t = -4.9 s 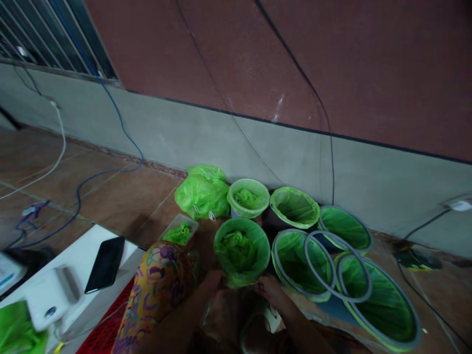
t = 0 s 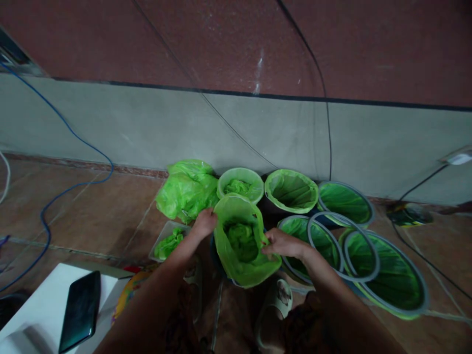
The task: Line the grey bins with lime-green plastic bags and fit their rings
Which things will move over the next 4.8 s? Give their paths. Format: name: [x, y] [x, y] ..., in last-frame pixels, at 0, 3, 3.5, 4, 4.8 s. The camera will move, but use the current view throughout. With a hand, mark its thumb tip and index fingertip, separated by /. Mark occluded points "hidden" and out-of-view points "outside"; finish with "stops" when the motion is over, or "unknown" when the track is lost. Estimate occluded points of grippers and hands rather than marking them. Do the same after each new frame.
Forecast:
right hand: [264, 253]/[264, 254] [264, 217]/[263, 217] unknown

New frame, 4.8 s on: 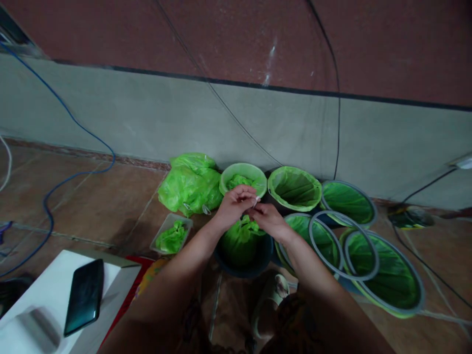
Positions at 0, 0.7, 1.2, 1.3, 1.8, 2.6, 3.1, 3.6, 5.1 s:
left hand: [259, 201]/[255, 195] [261, 227]/[260, 225] [254, 220]/[256, 221] [253, 218]/[255, 223] [244, 206]/[246, 213] [260, 226]/[261, 232] [255, 218]/[254, 229] [249, 220]/[249, 228] [239, 215]/[238, 221]
right hand: [244, 211]/[249, 218] [280, 186]/[268, 191] [268, 190]/[262, 188] [271, 189]/[266, 188] [278, 217]/[280, 215] [263, 203]/[262, 205] [256, 230]/[253, 221] [258, 232]/[260, 239] [263, 216]/[261, 220]

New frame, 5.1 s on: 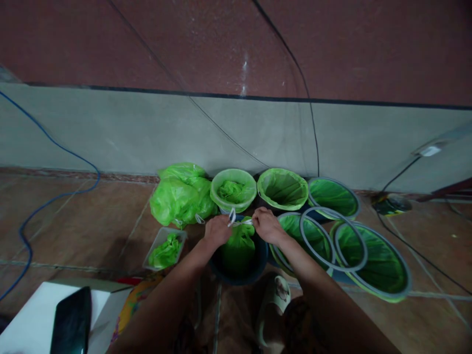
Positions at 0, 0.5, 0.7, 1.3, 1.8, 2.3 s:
left hand: [231, 222]/[231, 227] [237, 208]/[233, 220] [245, 215]/[241, 223] [251, 219]/[246, 227] [242, 225]/[240, 224] [240, 219]/[247, 216]
right hand: [255, 220]/[253, 224] [247, 212]/[252, 217] [244, 218]/[251, 224] [247, 224]/[241, 222] [246, 232]/[250, 237] [245, 219]/[242, 223]

